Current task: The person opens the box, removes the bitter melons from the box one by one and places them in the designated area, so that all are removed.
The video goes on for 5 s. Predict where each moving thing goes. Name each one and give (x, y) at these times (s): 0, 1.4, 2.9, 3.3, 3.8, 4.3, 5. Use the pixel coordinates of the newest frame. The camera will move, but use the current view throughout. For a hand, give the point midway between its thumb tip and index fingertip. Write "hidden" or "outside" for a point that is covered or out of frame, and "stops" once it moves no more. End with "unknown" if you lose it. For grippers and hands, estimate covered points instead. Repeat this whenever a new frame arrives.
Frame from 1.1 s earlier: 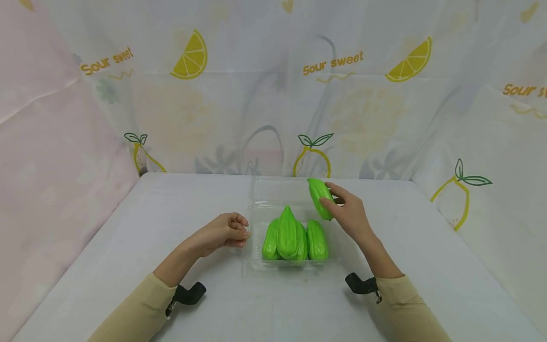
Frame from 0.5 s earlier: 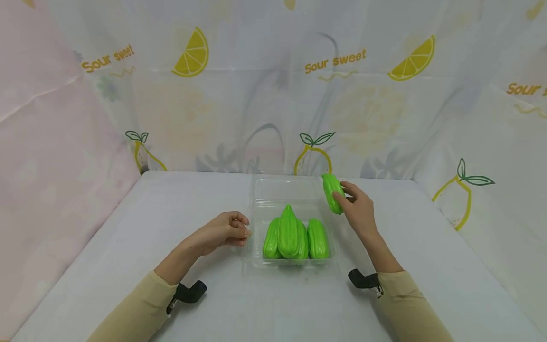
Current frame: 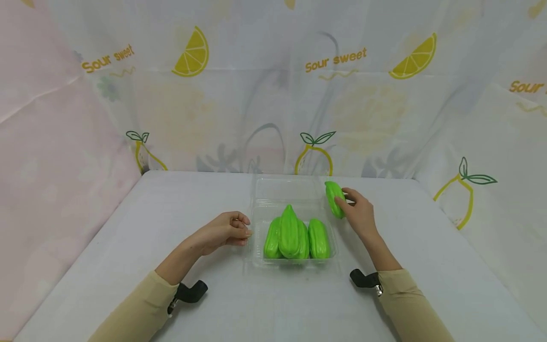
right hand: (335, 193) (333, 200) (336, 194) (331, 193) (319, 195) (303, 204) (288, 217)

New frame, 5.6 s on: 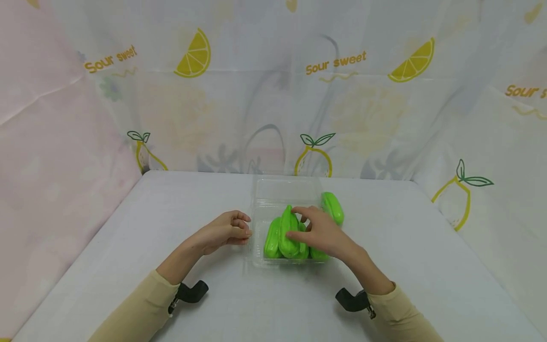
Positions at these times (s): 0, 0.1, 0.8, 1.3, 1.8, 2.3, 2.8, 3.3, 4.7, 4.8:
green bitter melon: (290, 233) (290, 233) (290, 233) (289, 232) (290, 232) (294, 227) (299, 221) (307, 213) (331, 200) (332, 201)
right hand: (283, 224) (282, 226) (277, 229) (279, 230) (281, 227) (287, 223) (293, 218) (302, 211) (331, 196) (332, 195)

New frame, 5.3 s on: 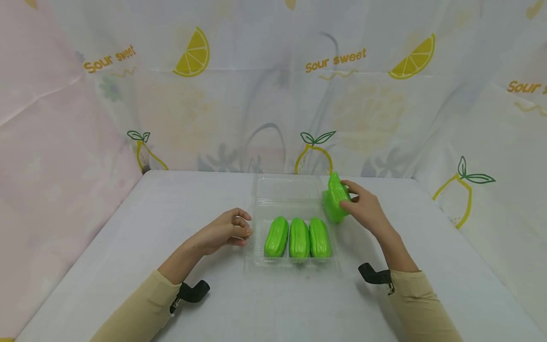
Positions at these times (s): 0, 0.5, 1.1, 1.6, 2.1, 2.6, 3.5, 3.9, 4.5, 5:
green bitter melon: (339, 196) (346, 193) (349, 197) (349, 200) stops
right hand: (339, 192) (346, 191) (349, 195) (349, 198) (349, 200) (349, 202) (350, 201) (350, 202) (353, 196) (347, 194)

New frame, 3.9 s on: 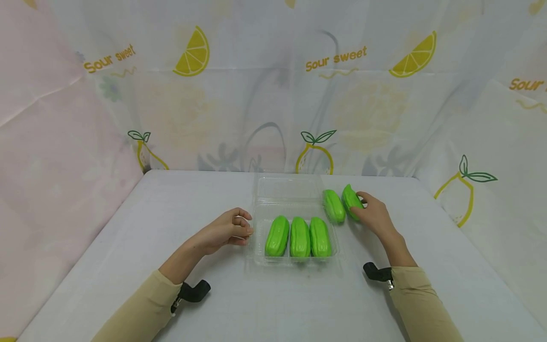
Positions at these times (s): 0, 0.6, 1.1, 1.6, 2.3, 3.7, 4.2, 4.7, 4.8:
right hand: (351, 201) (353, 195) (348, 193) (338, 193) (321, 203) (306, 225) (308, 234) (304, 236) (304, 237)

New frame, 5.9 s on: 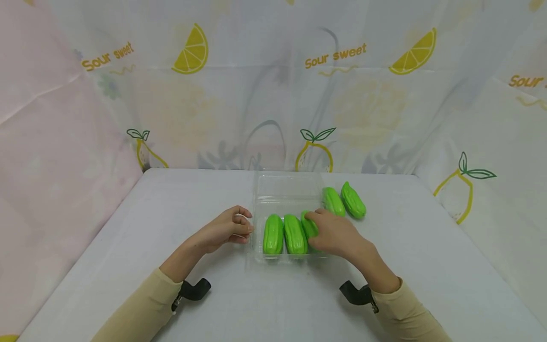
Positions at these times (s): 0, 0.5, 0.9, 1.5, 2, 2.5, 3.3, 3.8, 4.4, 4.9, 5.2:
green bitter melon: (312, 231) (312, 226) (314, 222) (321, 214) (330, 206) (343, 195) (360, 189) (367, 189) (370, 196) (368, 201) (366, 202)
right hand: (306, 228) (307, 224) (309, 221) (317, 214) (328, 207) (341, 198) (358, 189) (364, 189) (368, 194) (367, 198) (366, 199)

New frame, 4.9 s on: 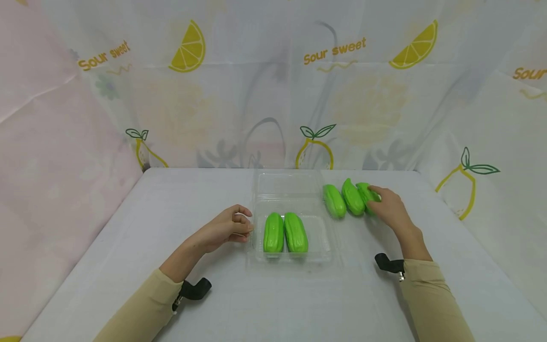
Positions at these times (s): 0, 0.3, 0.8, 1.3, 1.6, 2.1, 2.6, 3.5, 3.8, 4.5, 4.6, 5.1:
right hand: (368, 196) (366, 197) (366, 197) (367, 196) (367, 194) (365, 189) (358, 187) (336, 190) (328, 195) (309, 206) (306, 208) (297, 218)

